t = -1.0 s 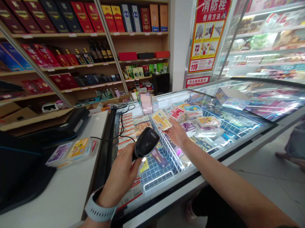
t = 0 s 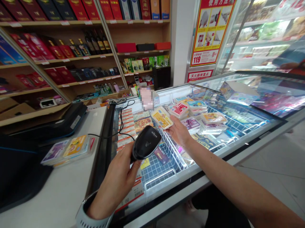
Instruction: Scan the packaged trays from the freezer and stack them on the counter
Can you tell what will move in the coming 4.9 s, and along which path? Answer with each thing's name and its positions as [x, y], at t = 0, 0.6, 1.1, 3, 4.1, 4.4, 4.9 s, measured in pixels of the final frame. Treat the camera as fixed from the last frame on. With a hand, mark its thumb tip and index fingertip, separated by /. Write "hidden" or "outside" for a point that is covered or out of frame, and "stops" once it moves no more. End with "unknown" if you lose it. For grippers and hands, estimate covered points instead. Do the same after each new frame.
black handheld barcode scanner: [146, 143] [146, 143] [145, 142] [144, 143] [125, 140] [123, 140] [130, 138]
yellow-label packaged tray: [162, 118] [162, 118] [162, 117] hidden [58, 146] [49, 156] [51, 153]
left hand: [140, 158]/[141, 147] [140, 158]/[141, 146] [140, 157]/[140, 146] [138, 161]/[139, 145] [121, 162]/[120, 145] [120, 160]/[119, 145] [126, 156]/[127, 146]

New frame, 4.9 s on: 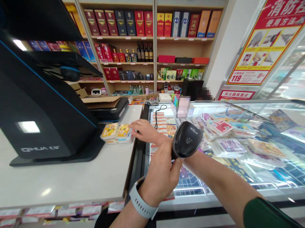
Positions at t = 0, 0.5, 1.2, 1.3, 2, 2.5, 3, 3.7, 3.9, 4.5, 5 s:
black handheld barcode scanner: [186, 141] [190, 143] [191, 146] [191, 146] [190, 145] [191, 145] [190, 144] [190, 144] [190, 145] stops
red-label packaged tray: [222, 127] [222, 127] [222, 127] [222, 127] [233, 138] [243, 139] [239, 148] [244, 149] [235, 141] [203, 137] [209, 134]
left hand: [181, 155]/[181, 146] [185, 156]/[185, 146] [189, 159]/[185, 151] [188, 159]/[186, 150] [188, 158]/[185, 150] [187, 158]/[184, 150] [187, 158]/[184, 150] [186, 158]/[184, 151] [187, 158]/[184, 150] stops
right hand: [131, 133]/[127, 129] [179, 147]/[176, 145] [230, 144]/[234, 131] [225, 140]/[232, 126] [227, 142]/[242, 129] [250, 148]/[254, 127] [243, 160]/[239, 152] [238, 159]/[241, 138] [240, 153]/[238, 128] [215, 132]/[204, 128] [224, 132]/[213, 128]

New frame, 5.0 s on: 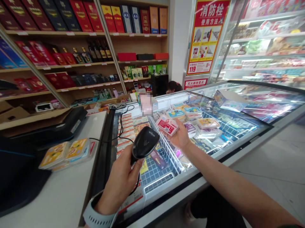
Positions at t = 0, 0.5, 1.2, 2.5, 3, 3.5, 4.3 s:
black handheld barcode scanner: [145, 143] [147, 144] [152, 145] [156, 134] stops
red-label packaged tray: [167, 125] [168, 124] [168, 123] [165, 116] stops
left hand: [142, 157]/[141, 147] [145, 157]/[143, 147] [147, 159]/[147, 148] [150, 148]/[152, 137] [149, 148]/[150, 138] stops
right hand: [176, 119]/[168, 119] [175, 122]/[169, 117] [176, 120]/[170, 117] [172, 113]/[166, 111] [172, 114]/[165, 111] stops

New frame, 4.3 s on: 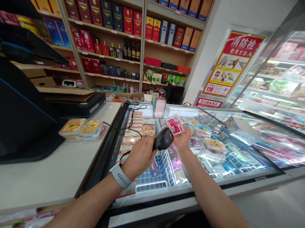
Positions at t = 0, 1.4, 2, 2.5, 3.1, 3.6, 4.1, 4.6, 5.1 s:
red-label packaged tray: [175, 126] [115, 120] [82, 127] [85, 127] [89, 127] stops
purple-label packaged tray: [195, 143] [195, 143] [195, 143] [195, 143] [195, 143] [195, 143] [191, 145] [190, 142] [185, 135]
right hand: [183, 125]/[177, 121] [104, 126]/[113, 111] [67, 138]/[85, 123] [32, 141]/[54, 115] [173, 147]/[175, 132] [194, 155]/[188, 139] [197, 153]/[191, 138] [188, 152]/[191, 136] [193, 135]/[182, 131]

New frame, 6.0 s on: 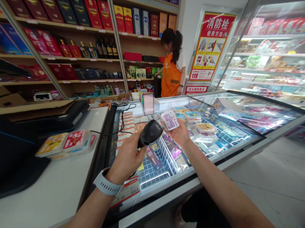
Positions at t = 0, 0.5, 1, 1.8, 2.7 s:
left hand: [146, 145]/[147, 132] [144, 148]/[147, 138] [145, 148]/[147, 140] [145, 149]/[147, 143] [146, 148]/[149, 138]

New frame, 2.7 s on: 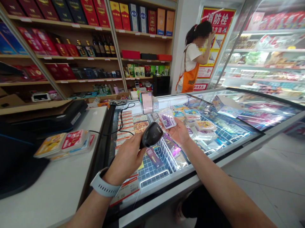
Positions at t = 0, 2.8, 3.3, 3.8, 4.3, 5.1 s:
black handheld barcode scanner: [152, 135] hidden [151, 136] [151, 135] [150, 134] [144, 136]
purple-label packaged tray: [167, 118] [47, 145] stops
blue-label packaged tray: [179, 114] [179, 114] [179, 114] [174, 116] [168, 117] [171, 119]
left hand: [145, 147]/[147, 136] [146, 144]/[148, 140] [146, 146]/[148, 137] [145, 146]/[147, 136] [145, 146]/[146, 135] [139, 149]/[140, 137]
right hand: [174, 118]/[166, 116] [125, 141]/[127, 125] [179, 124]/[181, 112] [175, 123]/[173, 112] [169, 123]/[170, 111] [174, 117]/[165, 118]

